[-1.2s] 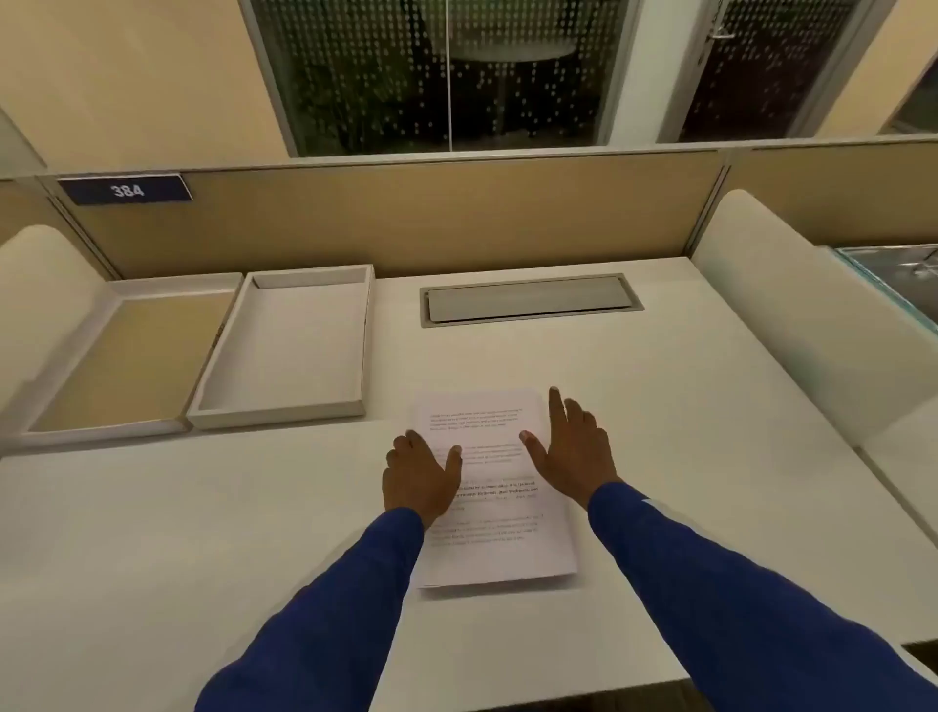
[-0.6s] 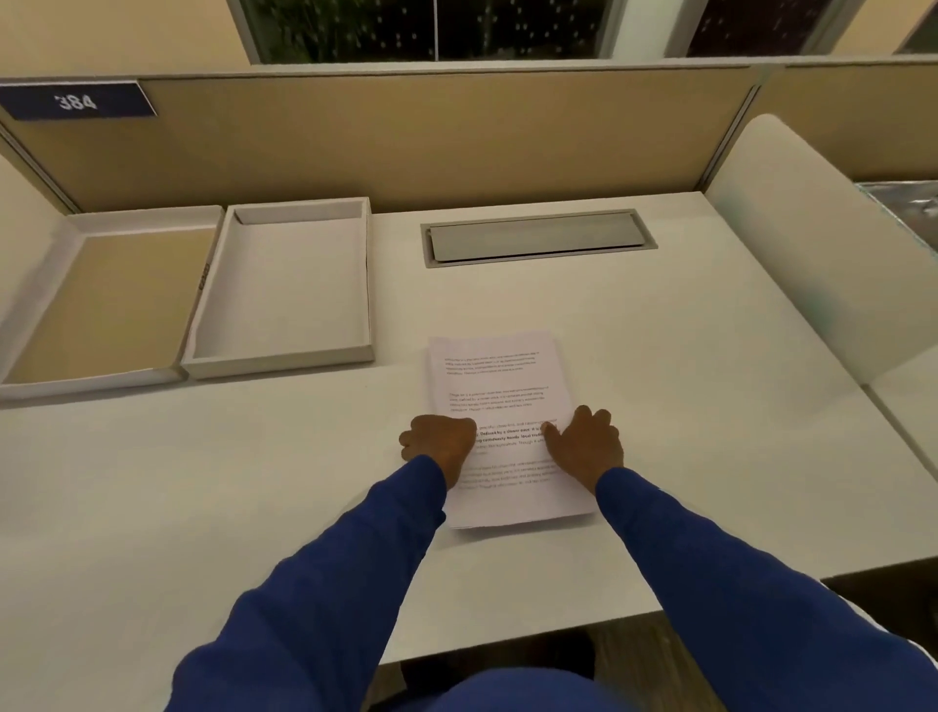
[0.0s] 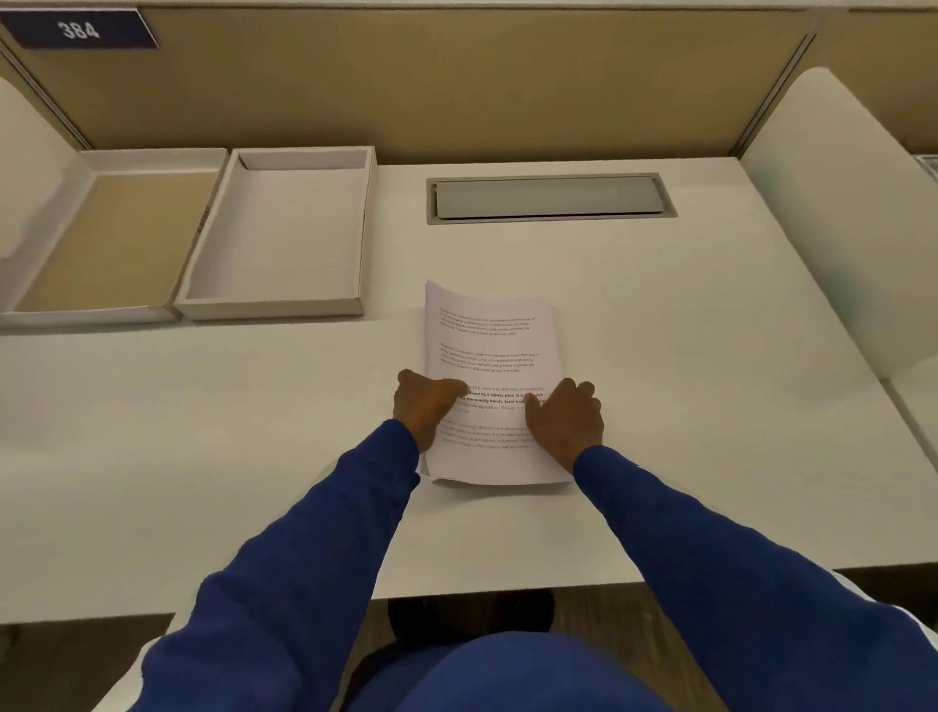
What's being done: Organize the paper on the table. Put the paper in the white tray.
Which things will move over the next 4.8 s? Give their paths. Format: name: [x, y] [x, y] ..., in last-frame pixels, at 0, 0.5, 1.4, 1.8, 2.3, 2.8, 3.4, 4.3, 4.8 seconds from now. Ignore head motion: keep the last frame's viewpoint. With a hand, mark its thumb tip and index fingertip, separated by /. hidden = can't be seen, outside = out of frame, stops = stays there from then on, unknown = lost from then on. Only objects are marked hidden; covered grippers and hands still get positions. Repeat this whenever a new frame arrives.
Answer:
stack of printed paper: [494, 386] [496, 389] [494, 337] [491, 335] [487, 323] [491, 336] [501, 341] [330, 247] [274, 216]
left hand: [467, 391]/[430, 384] [451, 385]/[431, 381] [436, 358]/[434, 319] [433, 361]/[422, 322] [384, 220]/[432, 245] [427, 341]/[423, 311] [432, 375]/[432, 339] [280, 300]/[278, 270] [235, 257]/[234, 241]
right hand: [532, 393]/[560, 394] [535, 397]/[565, 394] [546, 321]/[542, 308] [539, 339]/[541, 312] [606, 236]/[567, 238] [537, 349]/[547, 324] [537, 370]/[545, 347] [376, 259]/[384, 251] [314, 229]/[318, 223]

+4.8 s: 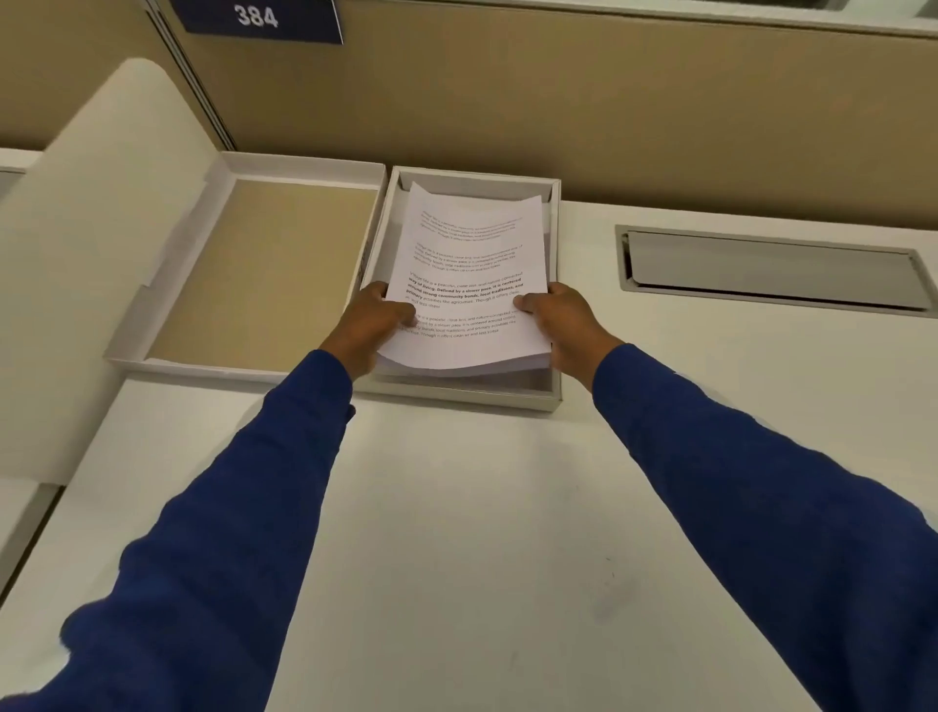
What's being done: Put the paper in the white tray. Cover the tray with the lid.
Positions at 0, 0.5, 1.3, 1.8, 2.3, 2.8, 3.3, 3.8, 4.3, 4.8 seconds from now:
green and white box lid: [264, 270] [264, 270] [263, 263] [238, 205] [457, 242] [463, 258] [466, 241] [465, 274] [464, 286] [465, 287]
left hand: [413, 323]/[409, 299] [412, 309]/[390, 289] [282, 361]/[250, 363] [308, 356]/[234, 322] [373, 376]/[396, 324] [345, 345]/[345, 340] [335, 323]/[340, 320] [344, 342]/[347, 339] [354, 379]/[345, 376] [404, 360]/[362, 326]
right hand: [516, 303]/[518, 292] [509, 298]/[525, 286] [546, 371]/[561, 333] [545, 390]/[564, 353] [571, 234]/[554, 261] [560, 337]/[575, 314] [568, 320]/[591, 294] [552, 369]/[573, 353] [536, 420]/[574, 386] [513, 346]/[564, 308]

